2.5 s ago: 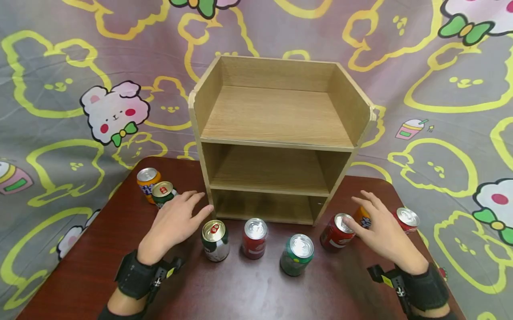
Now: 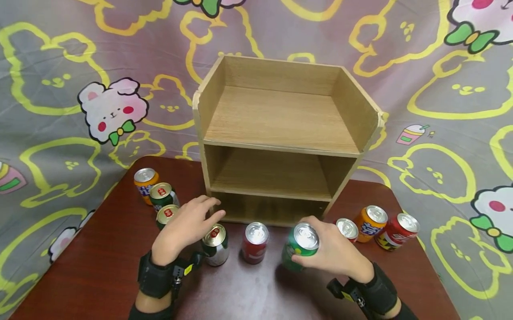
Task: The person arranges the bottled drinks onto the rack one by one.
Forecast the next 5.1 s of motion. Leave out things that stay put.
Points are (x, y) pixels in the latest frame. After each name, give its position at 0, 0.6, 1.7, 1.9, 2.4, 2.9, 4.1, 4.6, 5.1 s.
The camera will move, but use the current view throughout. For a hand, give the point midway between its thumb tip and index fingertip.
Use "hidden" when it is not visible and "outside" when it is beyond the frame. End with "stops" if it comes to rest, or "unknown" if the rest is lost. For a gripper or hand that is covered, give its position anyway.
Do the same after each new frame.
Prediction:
green Sprite can: (301, 246) (303, 217) (282, 128) (283, 118) (275, 108) (267, 101) (252, 88) (245, 83) (244, 80)
right hand: (295, 244) (297, 213) (277, 111) (276, 98) (269, 85) (263, 78) (247, 65) (241, 59) (237, 59)

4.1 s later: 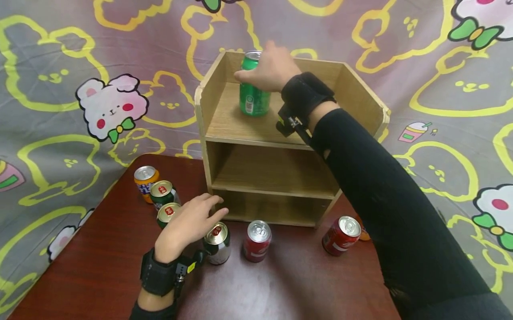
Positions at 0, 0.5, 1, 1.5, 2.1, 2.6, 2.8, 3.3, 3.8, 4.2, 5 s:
green Sprite can: (255, 84) (248, 80) (246, 76) (246, 76) (246, 75) (246, 75) (245, 74) (245, 74) (243, 73) (242, 72) (239, 71)
right hand: (250, 60) (244, 55) (239, 55) (238, 56) (238, 48) (239, 49) (240, 44) (237, 43) (236, 43) (235, 47) (236, 47)

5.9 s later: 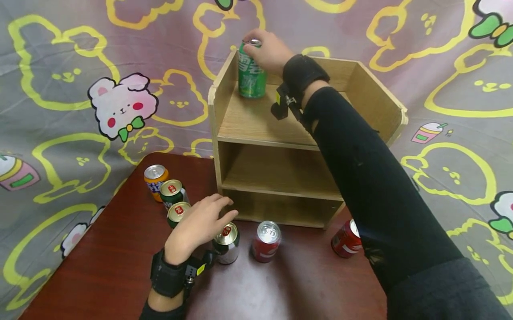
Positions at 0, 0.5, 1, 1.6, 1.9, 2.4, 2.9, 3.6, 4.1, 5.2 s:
red Coca-Cola can: (267, 241) (267, 241) (267, 241) (267, 241) (267, 241) (267, 241) (267, 242) (272, 242) (294, 226) (312, 143)
right hand: (243, 40) (245, 39) (261, 57) (313, 169) (317, 200) (290, 231) (264, 237) (265, 239) (287, 221) (305, 129)

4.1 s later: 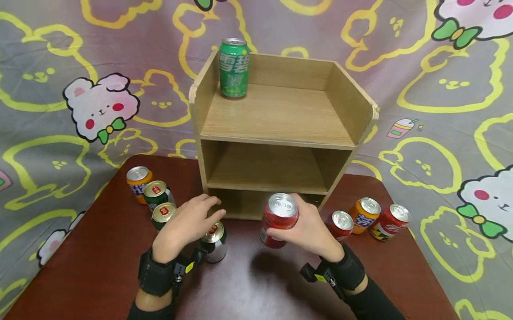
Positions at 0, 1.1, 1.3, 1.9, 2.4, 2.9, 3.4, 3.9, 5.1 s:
red Coca-Cola can: (278, 220) (291, 139) (293, 117) (286, 101) (286, 98) (285, 96) (280, 90) (277, 84) (274, 78)
right hand: (272, 216) (284, 126) (284, 104) (280, 87) (282, 74) (279, 67) (273, 61) (269, 55) (269, 50)

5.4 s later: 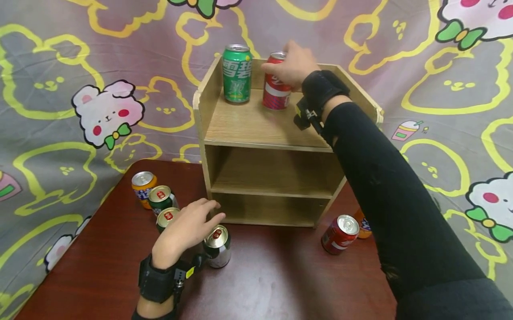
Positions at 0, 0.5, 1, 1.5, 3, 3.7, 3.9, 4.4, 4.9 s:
red Coca-Cola can: (277, 81) (277, 80) (279, 79) (277, 79) (290, 79) stops
left hand: (221, 213) (221, 213) (223, 213) (221, 212) (229, 216) (230, 221) (231, 233) (238, 239) (235, 238)
right hand: (272, 58) (276, 52) (277, 63) (277, 60) (301, 97) (302, 229) (301, 232) (297, 232) (290, 237)

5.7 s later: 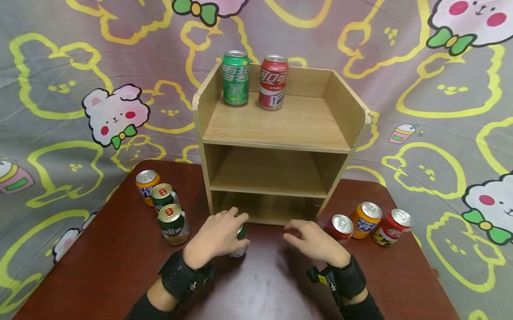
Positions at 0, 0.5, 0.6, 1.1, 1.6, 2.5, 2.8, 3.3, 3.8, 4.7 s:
green and silver beer can: (237, 239) (254, 203) (258, 192) (282, 152) (294, 121) (310, 111) (310, 111) (313, 104) (314, 99) (314, 96)
left hand: (247, 233) (271, 198) (275, 189) (299, 146) (314, 113) (326, 103) (327, 103) (335, 94) (334, 88) (333, 86)

